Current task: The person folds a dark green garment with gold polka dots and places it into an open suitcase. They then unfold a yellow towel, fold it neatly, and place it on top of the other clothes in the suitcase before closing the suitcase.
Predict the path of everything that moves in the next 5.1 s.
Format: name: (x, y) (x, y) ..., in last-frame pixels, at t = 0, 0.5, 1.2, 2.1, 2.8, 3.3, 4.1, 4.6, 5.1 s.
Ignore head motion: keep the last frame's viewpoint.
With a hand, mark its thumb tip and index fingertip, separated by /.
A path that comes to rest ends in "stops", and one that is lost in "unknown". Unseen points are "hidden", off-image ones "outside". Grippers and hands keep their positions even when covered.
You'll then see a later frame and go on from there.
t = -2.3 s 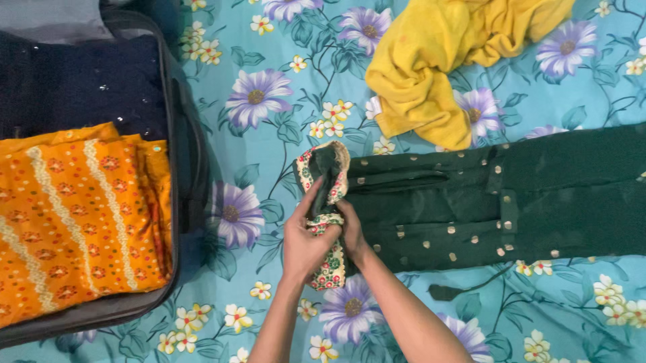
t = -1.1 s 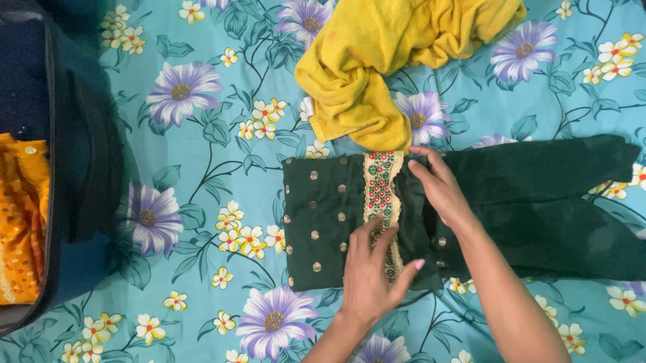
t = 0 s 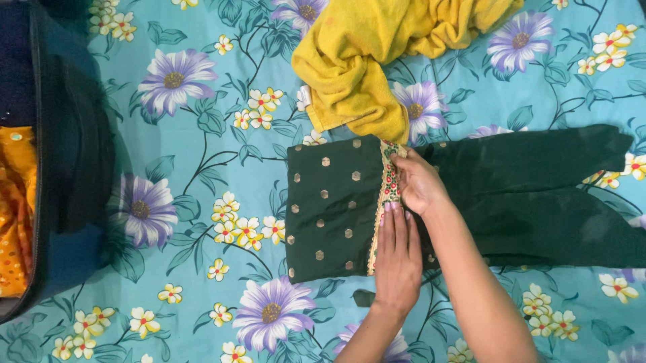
dark green garment with gold polka dots: (456, 202) (463, 200) (455, 202) (446, 199) stops
left hand: (412, 245)/(407, 211) (379, 245)/(389, 209) (381, 244)/(385, 223) (351, 245)/(356, 219) (359, 247)/(360, 229) (377, 245)/(372, 233) (376, 251)/(380, 231) (395, 263)/(383, 222) (369, 231)/(346, 202)
right hand: (394, 155)/(388, 142) (389, 146)/(384, 135) (375, 154)/(371, 143) (378, 158)/(381, 142) (376, 162)/(375, 156) (379, 165)/(380, 158) (400, 203)/(402, 185) (389, 241)/(379, 231) (397, 227)/(414, 200)

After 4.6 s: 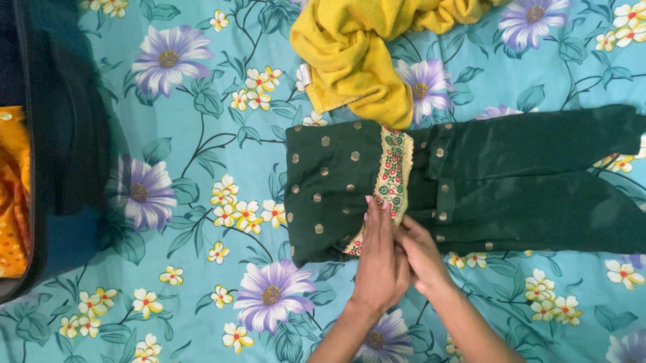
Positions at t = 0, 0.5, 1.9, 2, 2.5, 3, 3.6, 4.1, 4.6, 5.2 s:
dark green garment with gold polka dots: (456, 186) (453, 186) (489, 188) (498, 185) (537, 170) (539, 176) (523, 182) (508, 178) (465, 182) (430, 217)
left hand: (398, 250)/(386, 207) (371, 216)/(347, 185) (421, 182)/(414, 157) (458, 175)/(440, 144) (542, 162)/(489, 127) (532, 162)/(537, 129) (575, 137)/(598, 84) (544, 116)/(543, 111) (448, 133)/(420, 128) (397, 152)/(410, 131)
right hand: (392, 226)/(381, 215) (400, 213)/(420, 185) (425, 175)/(400, 156) (456, 169)/(414, 172) (531, 200)/(529, 153) (539, 193)/(566, 169) (587, 231)/(592, 225) (526, 247)/(532, 217) (436, 264)/(448, 223) (489, 244)/(480, 225)

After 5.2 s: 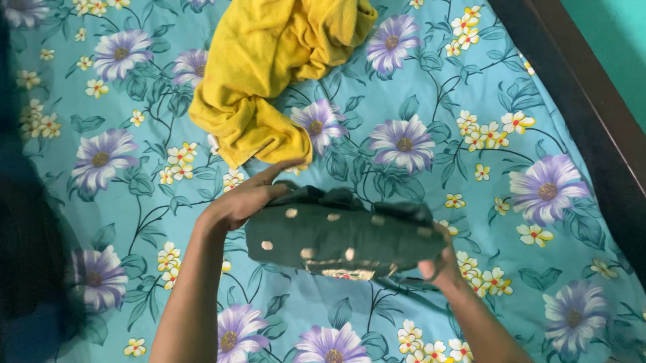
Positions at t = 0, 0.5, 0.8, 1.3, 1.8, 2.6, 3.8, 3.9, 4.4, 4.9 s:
dark green garment with gold polka dots: (345, 234) (331, 216) (337, 218) (333, 217) (333, 229) (277, 267) outside outside outside outside
left hand: (287, 192)/(301, 167) (273, 189)/(274, 206) (308, 192)/(265, 193) (291, 193)/(271, 199) (283, 208)/(290, 212) (212, 270)/(214, 258) outside outside outside outside
right hand: (410, 239)/(401, 224) (386, 182)/(389, 180) (422, 166)/(427, 174) (401, 191)/(398, 186) (368, 218)/(362, 216) (319, 229)/(319, 227) (14, 273)/(61, 254) outside/(18, 260) outside outside/(20, 194)

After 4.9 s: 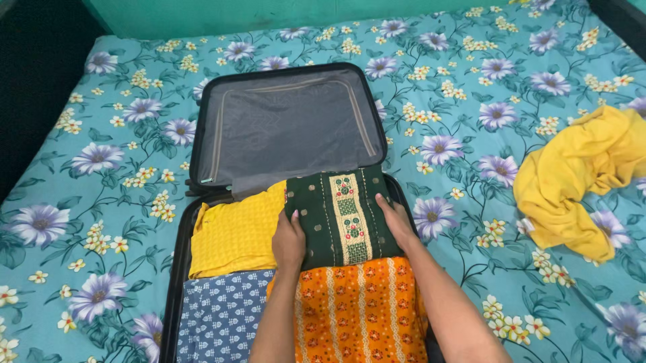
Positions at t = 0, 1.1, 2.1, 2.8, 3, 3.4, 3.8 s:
left hand: (295, 212)/(287, 209) (335, 215)/(320, 194) (343, 226)/(315, 198) (368, 257)/(340, 223) (402, 279)/(369, 242) (471, 301)/(431, 263) (525, 324)/(485, 284)
right hand: (379, 196)/(376, 201) (334, 207)/(343, 191) (356, 224)/(383, 200) (377, 260)/(394, 226) (406, 274)/(423, 239) (476, 302)/(488, 264) (534, 321)/(543, 283)

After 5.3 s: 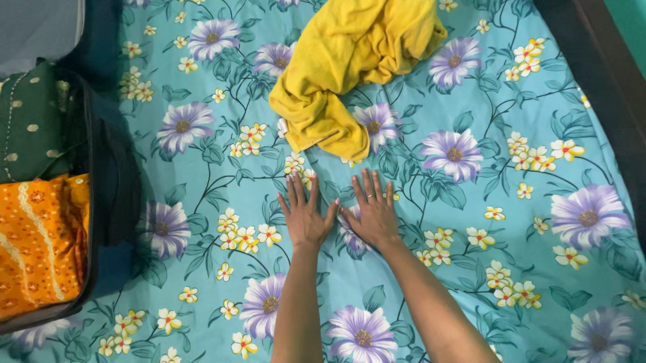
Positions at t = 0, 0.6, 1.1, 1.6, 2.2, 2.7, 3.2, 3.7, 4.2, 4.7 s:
yellow towel: (343, 63) (343, 63) (338, 71) (330, 83) (355, 124) (364, 134) (364, 138) (357, 138) (341, 150) (334, 125)
left hand: (337, 202)/(313, 174) (334, 198)/(315, 173) (333, 210)/(314, 184) (331, 201)/(318, 184) (330, 203)/(313, 188) (331, 206)/(314, 186) (306, 194)/(304, 190) (348, 177)/(313, 173) (303, 150)/(309, 148) (296, 112)/(291, 114)
right hand: (342, 211)/(356, 176) (332, 172)/(345, 142) (285, 176)/(289, 172) (318, 115)/(320, 83) (353, 168)/(360, 170) (384, 159)/(394, 148) (398, 178)/(397, 176) (343, 233)/(354, 234) (375, 156)/(401, 132) (364, 166)/(392, 145)

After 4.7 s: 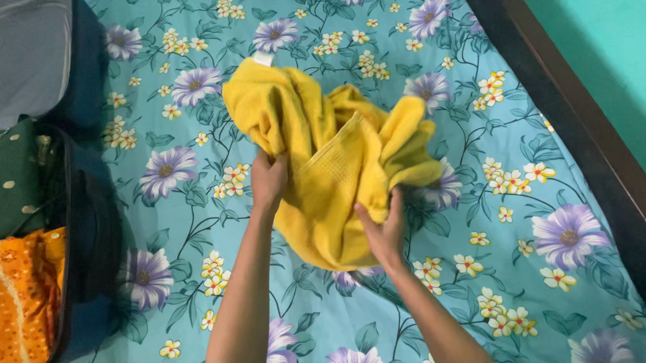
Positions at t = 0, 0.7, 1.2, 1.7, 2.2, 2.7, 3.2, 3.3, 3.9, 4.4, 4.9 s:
yellow towel: (325, 161) (311, 193) (316, 203) (313, 214) (306, 196) (330, 201) (330, 203) (330, 200) (325, 205) (315, 197) (315, 199)
left hand: (285, 153)/(280, 153) (309, 204)/(300, 199) (225, 221)/(234, 221) (290, 224)/(271, 193) (166, 212)/(150, 204) (289, 221)/(271, 187) (217, 214)/(214, 182) (211, 212)/(196, 177) (270, 233)/(269, 209) (299, 240)/(282, 187) (314, 267)/(296, 252)
right hand: (358, 207)/(385, 185) (328, 192)/(334, 172) (447, 170)/(451, 176) (338, 209)/(351, 194) (450, 165)/(451, 158) (365, 250)/(361, 203) (398, 225)/(394, 226) (420, 220)/(415, 218) (429, 212)/(426, 182) (424, 176)/(455, 141) (426, 219)/(429, 201)

